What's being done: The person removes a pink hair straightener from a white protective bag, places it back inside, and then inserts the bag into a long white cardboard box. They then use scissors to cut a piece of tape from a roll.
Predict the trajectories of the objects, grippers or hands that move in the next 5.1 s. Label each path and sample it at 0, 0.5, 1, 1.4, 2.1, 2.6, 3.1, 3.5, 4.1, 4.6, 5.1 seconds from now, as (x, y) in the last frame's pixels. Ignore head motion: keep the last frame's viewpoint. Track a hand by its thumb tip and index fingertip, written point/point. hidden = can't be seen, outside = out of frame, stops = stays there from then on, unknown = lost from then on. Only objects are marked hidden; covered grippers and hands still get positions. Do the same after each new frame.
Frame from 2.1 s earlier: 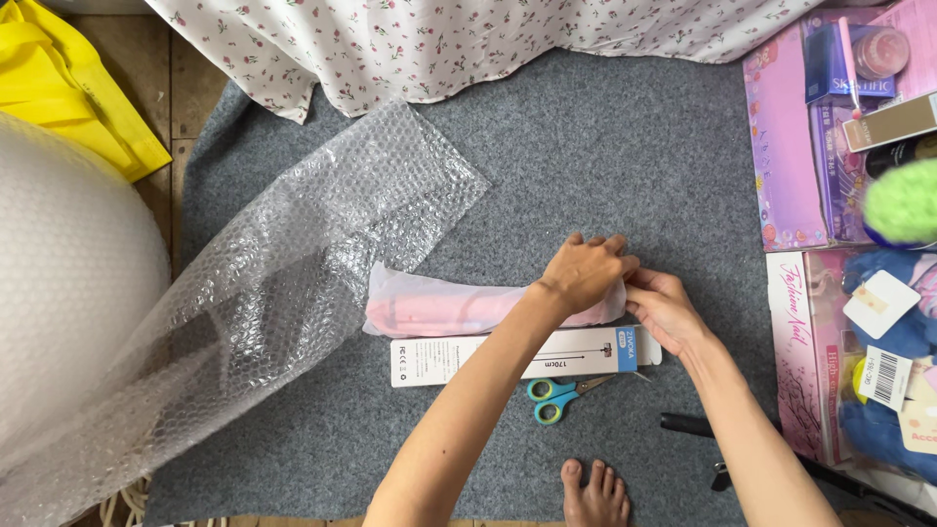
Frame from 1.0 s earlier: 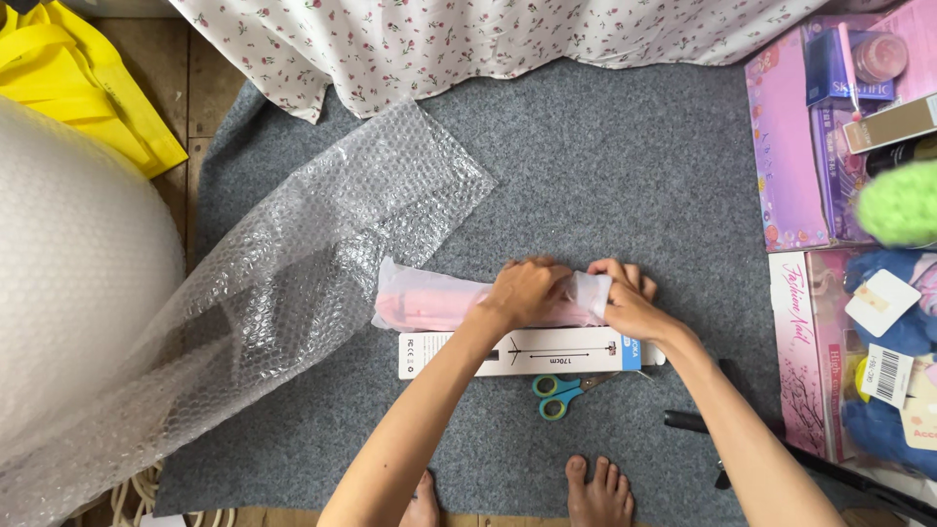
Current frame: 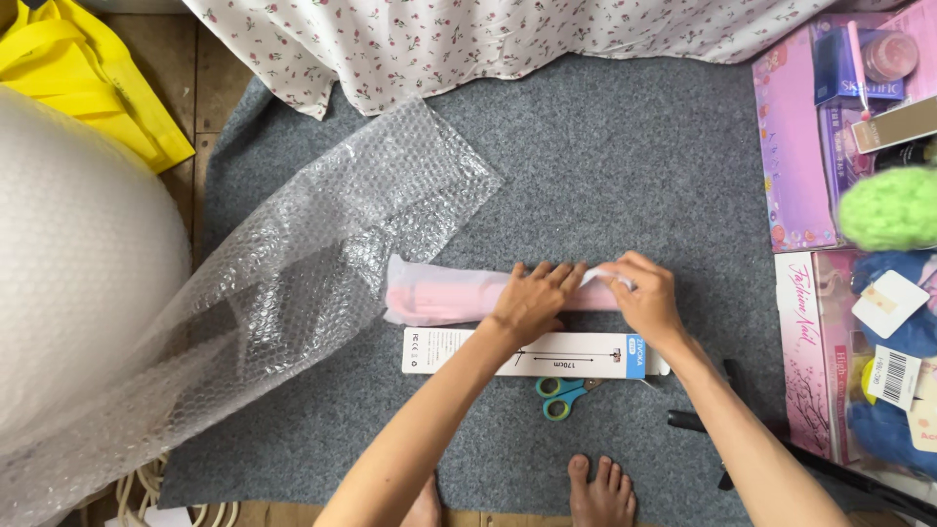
pink hair straightener in white translucent bag: (505, 294) (519, 290) (616, 275) (658, 255) (648, 289) (650, 294) (616, 289) (612, 295) (581, 302) (568, 309) (560, 307)
long white cardboard box: (530, 354) (530, 354) (461, 330) (447, 312) (424, 312) (421, 312) (414, 313) (418, 313) (405, 302) (402, 305) (396, 298)
left hand: (557, 321)/(578, 270) (568, 308)/(569, 260) (512, 345)/(549, 311) (566, 323)/(561, 307) (551, 335)/(536, 274) (549, 335)/(537, 264) (544, 335)/(539, 277) (540, 335)/(543, 276) (526, 333)/(565, 272) (531, 335)/(530, 302) (515, 351)/(518, 281)
right hand: (605, 280)/(599, 270) (578, 303)/(569, 234) (669, 286)/(653, 260) (711, 273)/(702, 244) (700, 302)/(685, 277) (698, 295)/(686, 279) (647, 289)/(633, 278) (643, 293)/(633, 283) (612, 305)/(597, 287) (608, 330)/(604, 293) (620, 333)/(612, 293)

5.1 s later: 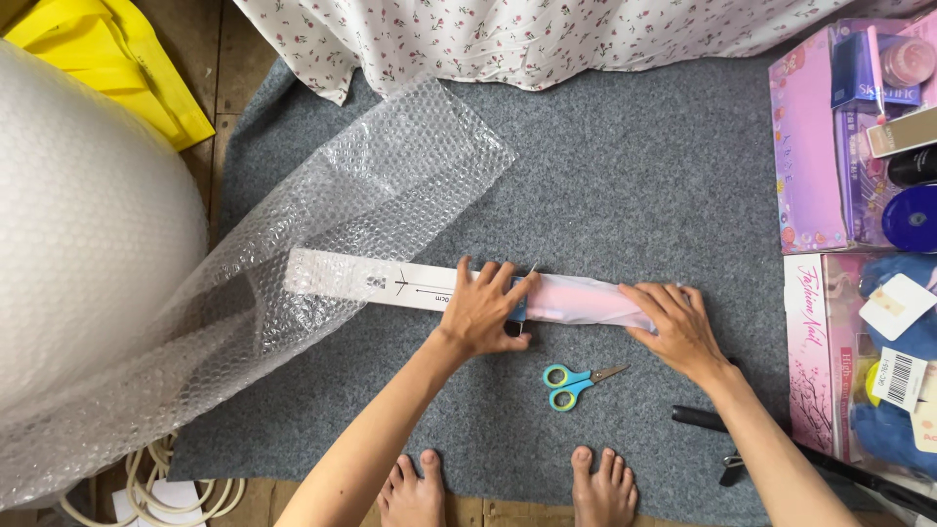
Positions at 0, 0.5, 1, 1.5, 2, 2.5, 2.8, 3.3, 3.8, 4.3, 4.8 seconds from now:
pink hair straightener in white translucent bag: (571, 300) (553, 296) (553, 304) (552, 312) (544, 314) (565, 313) (573, 320) (592, 326) (638, 334) (601, 305) (592, 291)
long white cardboard box: (410, 284) (404, 282) (404, 279) (410, 277) (406, 275) (424, 279) (432, 283) (439, 283) (452, 275) (440, 281) (418, 267)
left hand: (525, 341)/(531, 272) (530, 347)/(529, 268) (531, 345)/(528, 279) (535, 345)/(536, 276) (508, 362)/(552, 274) (518, 334)/(521, 276) (554, 344)/(550, 291) (565, 352)/(575, 297) (609, 364)/(632, 304) (547, 333)/(572, 282) (545, 315)/(558, 253)
right hand: (629, 328)/(624, 289) (592, 313)/(581, 281) (583, 304)/(586, 286) (562, 324)/(558, 294) (561, 334)/(553, 300) (587, 337)/(584, 299) (571, 330)/(568, 299) (623, 319)/(618, 315) (641, 367)/(693, 329) (673, 327)/(682, 328) (659, 303)/(671, 306)

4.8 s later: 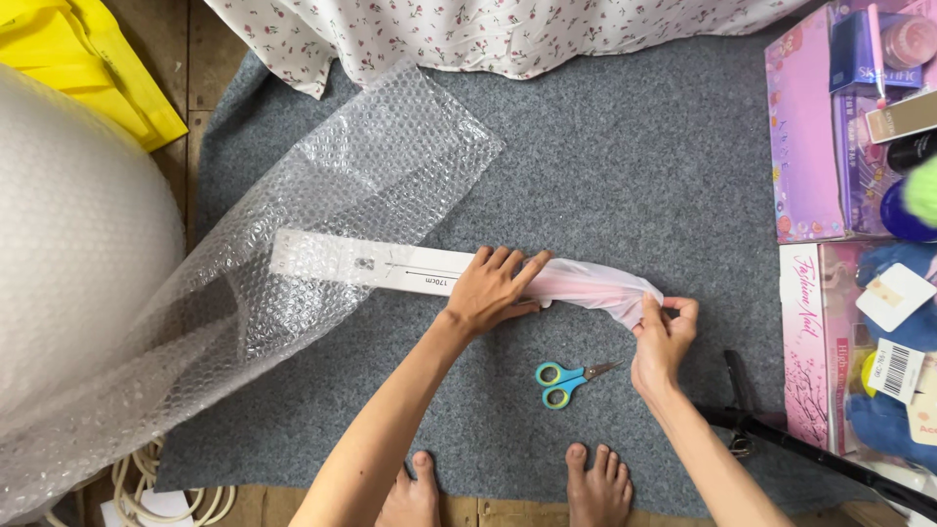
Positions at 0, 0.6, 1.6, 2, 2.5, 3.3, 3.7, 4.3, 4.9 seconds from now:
pink hair straightener in white translucent bag: (583, 285) (578, 278) (604, 267) (591, 264) (580, 264) (570, 269) (575, 267) (561, 279) (568, 276)
long white cardboard box: (403, 268) (403, 264) (424, 260) (427, 256) (429, 252) (428, 251) (426, 250) (423, 244) (420, 251)
left hand: (535, 313)/(547, 250) (492, 303)/(499, 239) (546, 290)/(559, 241) (552, 282)/(558, 255) (551, 275)/(547, 252) (553, 274)/(558, 244) (557, 277)/(564, 247) (538, 295)/(518, 246) (514, 302)/(535, 233)
right hand: (652, 297)/(663, 300) (660, 293)/(671, 293) (660, 271)/(670, 243) (589, 282)/(600, 245) (585, 272)/(587, 249) (577, 264)/(570, 255) (583, 255)/(582, 243) (580, 290)/(567, 266) (569, 305)/(561, 251)

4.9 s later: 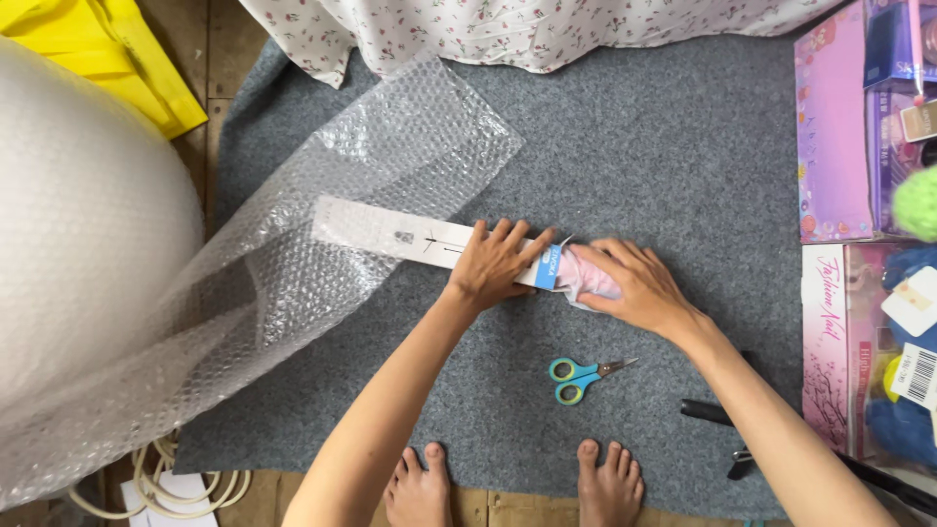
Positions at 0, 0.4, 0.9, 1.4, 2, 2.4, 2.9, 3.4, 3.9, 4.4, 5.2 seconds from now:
pink hair straightener in white translucent bag: (584, 274) (576, 274) (580, 291) (589, 277) (604, 272) (590, 285) (590, 288) (586, 290) (580, 285) (672, 171) (590, 143)
long white cardboard box: (436, 243) (435, 243) (441, 248) (440, 258) (450, 268) (456, 274) (458, 276) (458, 277) (450, 276) (552, 252) (563, 272)
left hand: (528, 298)/(552, 229) (525, 297)/(549, 242) (528, 303)/(550, 250) (534, 300)/(549, 244) (552, 300)/(559, 241) (561, 317)/(576, 260) (559, 319)/(572, 260) (562, 317)/(570, 262) (518, 309)/(519, 253) (618, 260)/(596, 199) (605, 191)/(570, 148)
right hand: (585, 303)/(579, 248) (593, 296)/(580, 259) (580, 313)/(572, 279) (594, 299)/(600, 253) (652, 278)/(652, 272) (592, 290)/(589, 292) (592, 304)/(588, 270) (581, 303)/(574, 289) (565, 303)/(561, 291) (688, 187)/(715, 183) (604, 152)/(603, 144)

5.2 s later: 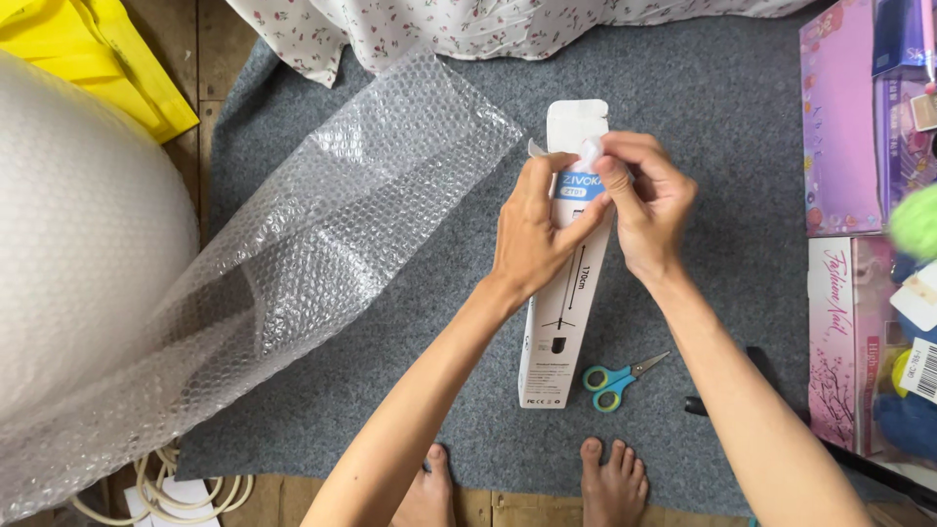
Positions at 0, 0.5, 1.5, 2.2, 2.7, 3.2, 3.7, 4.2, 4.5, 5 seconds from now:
pink hair straightener in white translucent bag: (589, 152) (579, 155) hidden (538, 229) (557, 225) (574, 199) (585, 215) hidden hidden hidden
long white cardboard box: (564, 285) (559, 283) (545, 348) (549, 348) (556, 342) (571, 315) (569, 326) (574, 330) (572, 335) (560, 317)
left hand: (605, 201)/(568, 157) (588, 187)/(567, 151) (556, 245)/(540, 234) (550, 242)/(503, 217) (559, 242)/(537, 220) (607, 254)/(555, 196) (607, 251)/(573, 217) (611, 251)/(584, 215) (612, 243)/(586, 224) (598, 295)/(570, 199)
right hand: (604, 161)/(602, 152) (595, 168)/(584, 164) (563, 249)/(561, 240) (556, 232)/(552, 212) (555, 212)/(555, 200) (578, 187)/(581, 176) (598, 209)/(608, 195) (594, 216)/(601, 199) (616, 213)/(613, 206) (605, 201)/(602, 202)

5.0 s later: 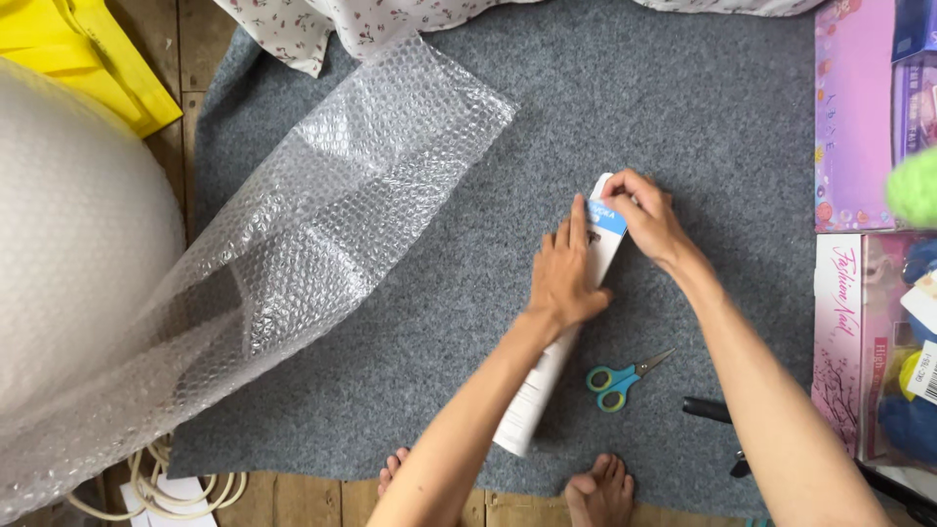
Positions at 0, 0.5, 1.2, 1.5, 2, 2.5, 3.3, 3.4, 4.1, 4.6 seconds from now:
pink hair straightener in white translucent bag: hidden (571, 295) (639, 277) (685, 272) (693, 276) (693, 275) (615, 302) (611, 295) (591, 282) (581, 295)
long white cardboard box: (561, 322) (438, 289) (426, 280) (383, 286) stops
left hand: (600, 298)/(571, 199) (525, 322)/(543, 260) (505, 313)/(505, 251) (467, 312)/(461, 251) (547, 312)/(546, 264) (567, 271)/(570, 256) (774, 326)/(750, 288) (770, 324)/(750, 301) (795, 384)/(761, 374) (817, 390)/(777, 368)
right hand: (608, 200)/(605, 201) (568, 285)/(570, 297) (748, 272)/(745, 281) (809, 256)/(839, 259) (640, 308)/(644, 256) (670, 306)/(668, 261) (609, 289)/(615, 268) (619, 283)/(622, 263) (552, 410)/(573, 302) (564, 386)/(592, 338)

